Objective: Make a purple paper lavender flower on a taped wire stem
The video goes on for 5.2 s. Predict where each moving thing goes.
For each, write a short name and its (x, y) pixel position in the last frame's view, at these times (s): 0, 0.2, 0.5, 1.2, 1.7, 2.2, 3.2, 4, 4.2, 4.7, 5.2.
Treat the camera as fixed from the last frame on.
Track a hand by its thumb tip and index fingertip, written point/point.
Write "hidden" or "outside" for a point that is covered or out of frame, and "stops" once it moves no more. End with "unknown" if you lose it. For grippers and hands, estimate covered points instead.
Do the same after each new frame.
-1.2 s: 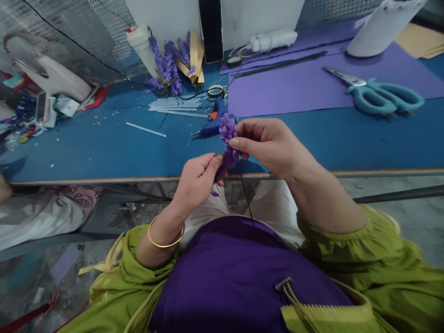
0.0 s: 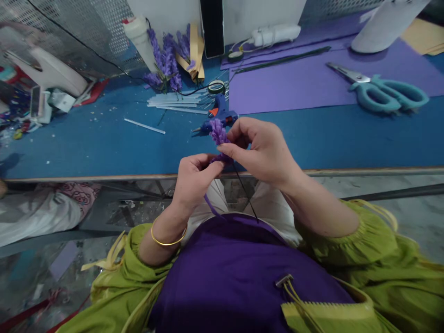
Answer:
purple paper lavender on wire stem with trailing strip: (221, 143) (221, 143) (217, 143) (216, 143) (208, 153) (199, 153) (228, 121) (243, 109) (242, 104) (241, 103) (247, 108)
left hand: (224, 162)/(222, 171) (222, 162)/(221, 171) (225, 161)/(224, 164) (224, 162)/(224, 168) (223, 160)/(221, 156) (209, 160)/(208, 157) (214, 143)/(208, 129) (247, 107)/(251, 118) (249, 95)/(253, 115) (254, 92)/(254, 117) (246, 92)/(254, 119)
right hand: (220, 147)/(233, 148) (220, 146)/(232, 147) (219, 147)/(226, 150) (218, 146)/(225, 148) (209, 143)/(214, 149) (214, 160)/(211, 165) (240, 119)/(240, 127) (264, 94)/(261, 100) (250, 103)/(247, 102) (252, 101)/(254, 111) (267, 74)/(277, 95)

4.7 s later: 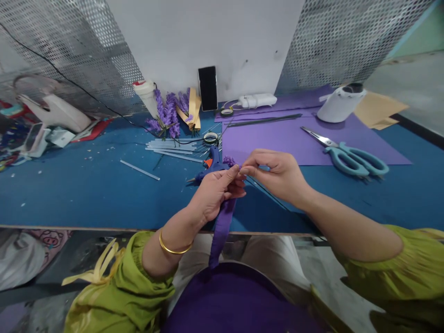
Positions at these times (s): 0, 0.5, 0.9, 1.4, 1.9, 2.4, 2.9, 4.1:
purple paper lavender on wire stem with trailing strip: (232, 168) (237, 172) (238, 174) (236, 177) (225, 200) (196, 196) (178, 200) (173, 199)
blue hot glue gun: (212, 164) (212, 164) (212, 164) (212, 164) (212, 164) (212, 164) (212, 164) (218, 173)
left hand: (243, 164)/(244, 179) (236, 161)/(244, 179) (239, 166)/(245, 184) (236, 183)/(239, 181) (223, 200)/(228, 195) (187, 192)/(191, 186) (170, 200)/(170, 196) (175, 213)/(176, 202)
right hand: (241, 169)/(244, 177) (253, 150)/(263, 166) (282, 158)/(280, 160) (260, 187)/(261, 188) (247, 192)/(247, 195) (222, 226)/(218, 226) (246, 174)/(246, 177) (220, 172)/(208, 168)

